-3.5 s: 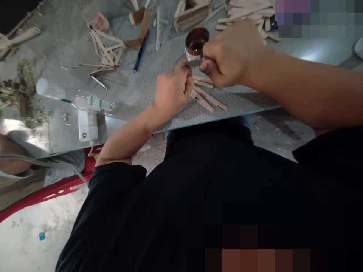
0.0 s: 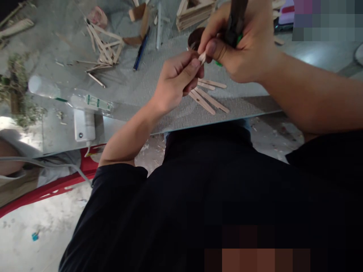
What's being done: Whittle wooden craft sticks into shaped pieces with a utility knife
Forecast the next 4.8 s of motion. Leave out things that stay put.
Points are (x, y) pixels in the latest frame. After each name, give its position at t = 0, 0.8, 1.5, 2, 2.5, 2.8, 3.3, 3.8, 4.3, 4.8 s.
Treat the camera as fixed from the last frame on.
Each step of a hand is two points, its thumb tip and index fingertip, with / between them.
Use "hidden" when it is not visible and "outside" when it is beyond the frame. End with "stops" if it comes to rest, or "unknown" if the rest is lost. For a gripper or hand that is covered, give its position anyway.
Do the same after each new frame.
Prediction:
utility knife with green end: (235, 23) (206, 44) (207, 46) (210, 57) (210, 60) (212, 58) (210, 71) (210, 72) (211, 70) (208, 74)
pointed wooden craft stick: (201, 60) (191, 44) (193, 45) (196, 52) (196, 53) (197, 56) (199, 68) (199, 69) (196, 72) (198, 74)
left hand: (185, 39)/(200, 76) (183, 39)/(190, 70) (179, 29)/(191, 70) (192, 38)/(195, 74) (192, 49)/(194, 76) (173, 49)/(195, 75) (196, 67)/(193, 88) (188, 90)/(196, 91) (190, 85)/(199, 93) (189, 91)/(198, 92)
right hand: (203, 45)/(199, 53) (210, 45)/(215, 62) (210, 45)/(214, 78) (203, 68)/(201, 63) (204, 69)/(201, 67) (206, 65)/(206, 63) (204, 86)/(208, 76) (208, 85)/(210, 75) (201, 84)/(202, 73) (201, 94)/(208, 75)

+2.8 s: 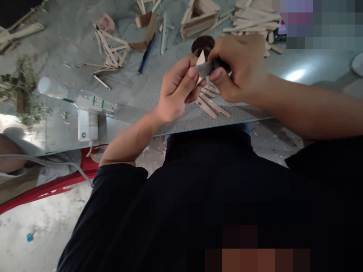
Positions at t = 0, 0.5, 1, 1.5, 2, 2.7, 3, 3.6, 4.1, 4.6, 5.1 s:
utility knife with green end: (214, 65) (212, 77) (212, 78) (213, 76) (211, 80) (214, 73) (215, 70) (212, 60) (210, 64) (207, 65) (204, 67)
pointed wooden craft stick: (200, 63) (202, 74) (202, 75) (200, 78) (200, 80) (202, 71) (202, 69) (197, 69) (200, 75) (201, 76) (202, 77)
left hand: (179, 56)/(198, 80) (199, 73)/(196, 93) (192, 95)/(199, 96) (193, 90)/(202, 97) (192, 95)/(200, 96) (194, 85)/(198, 91) (187, 87)/(196, 90) (187, 72)/(196, 94) (200, 75)/(195, 97) (188, 70)/(197, 96) (203, 64)/(195, 95)
right hand: (209, 71)/(208, 69) (207, 91)/(210, 81) (211, 91)/(212, 81) (204, 89)/(204, 78) (203, 99)/(210, 80) (208, 89)/(206, 76) (205, 86)/(210, 73) (213, 70)/(206, 80) (208, 75)/(216, 87) (201, 84)/(214, 89) (203, 75)/(211, 91)

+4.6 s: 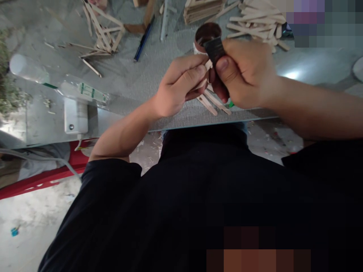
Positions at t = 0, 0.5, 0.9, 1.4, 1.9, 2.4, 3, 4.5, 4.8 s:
utility knife with green end: (216, 53) (213, 54) (220, 47) (226, 59) (227, 63) (231, 59) (219, 66) (221, 85) (222, 92)
pointed wooden craft stick: (208, 66) (208, 68) (211, 62) (213, 67) (212, 70) (213, 63) (209, 58) (210, 83) (213, 91)
left hand: (195, 56)/(201, 90) (212, 51)/(198, 88) (205, 58)/(207, 94) (207, 69)/(204, 94) (211, 71)/(203, 98) (208, 67)/(206, 90) (204, 65)/(207, 87) (191, 97)/(206, 103) (195, 112)/(212, 108)
right hand: (208, 75)/(220, 82) (212, 63)/(217, 84) (217, 57)/(224, 76) (219, 64)/(223, 74) (222, 70)/(216, 72) (224, 67)/(216, 68) (206, 79)/(205, 60) (221, 103)/(224, 84) (219, 117)/(223, 82)

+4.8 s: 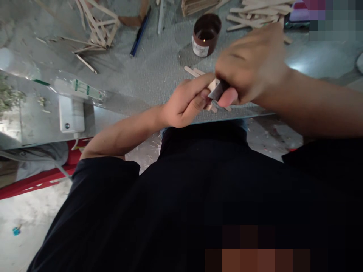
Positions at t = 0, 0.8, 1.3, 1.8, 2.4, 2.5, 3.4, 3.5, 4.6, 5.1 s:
utility knife with green end: (221, 87) (227, 81) (227, 37) (219, 51) (218, 50) (217, 50) (225, 40) (225, 44) (224, 51) (221, 56)
pointed wooden craft stick: (213, 85) (207, 71) (204, 60) (207, 65) (210, 66) (210, 66) (206, 52) (207, 54) (211, 67) (210, 68)
left hand: (194, 108)/(212, 104) (205, 82)/(206, 93) (207, 54)/(201, 90) (213, 63)/(203, 92) (216, 33)/(215, 86) (224, 30)/(224, 83) (202, 56)/(200, 83) (203, 58)/(200, 87) (217, 62)/(194, 95) (220, 56)/(194, 93)
right hand: (219, 113)/(223, 77) (226, 108)/(230, 75) (227, 51)/(217, 80) (215, 72)/(218, 80) (208, 72)/(217, 79) (207, 71)/(217, 77) (214, 57)/(217, 68) (212, 60)/(217, 72) (212, 74)/(219, 84) (210, 75)/(214, 83)

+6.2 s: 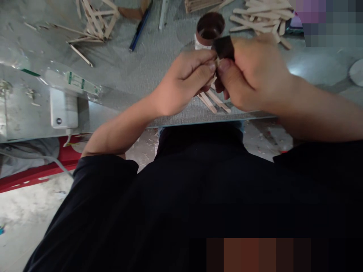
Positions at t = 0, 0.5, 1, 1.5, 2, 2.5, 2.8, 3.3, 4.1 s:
utility knife with green end: (225, 49) (227, 60) (225, 64) (224, 69) (223, 76) (266, 25) (240, 47) (234, 44) (232, 47)
pointed wooden craft stick: (216, 64) (219, 66) (218, 56) (217, 59) (221, 67) (217, 61) (215, 55) (217, 61) (218, 67)
left hand: (221, 64)/(204, 86) (216, 64)/(206, 92) (220, 60)/(204, 87) (219, 62)/(215, 85) (210, 76)/(208, 89) (225, 63)/(205, 93) (220, 51)/(205, 89) (219, 64)/(204, 93) (237, 60)/(200, 95)
right hand: (216, 68)/(220, 79) (217, 70)/(215, 65) unknown

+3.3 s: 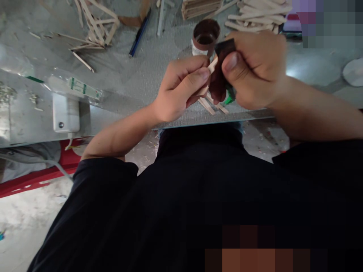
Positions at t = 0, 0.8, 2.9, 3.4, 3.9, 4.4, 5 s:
utility knife with green end: (226, 51) (225, 54) (229, 79) (227, 78) (225, 81) (224, 86) (222, 97)
pointed wooden craft stick: (212, 66) (212, 72) (211, 80) (218, 72) (218, 72) (219, 76) (221, 86)
left hand: (214, 69)/(201, 96) (230, 66)/(197, 98) (225, 42)/(204, 96) (207, 54)/(209, 97) (219, 64)/(208, 97) (246, 12)/(236, 71) (231, 87)/(219, 105)
right hand: (223, 65)/(218, 89) (224, 73)/(219, 92) (219, 83)/(216, 71) (220, 97)/(215, 74) (220, 98)/(214, 79) (216, 102)/(205, 73) (204, 99)/(194, 61)

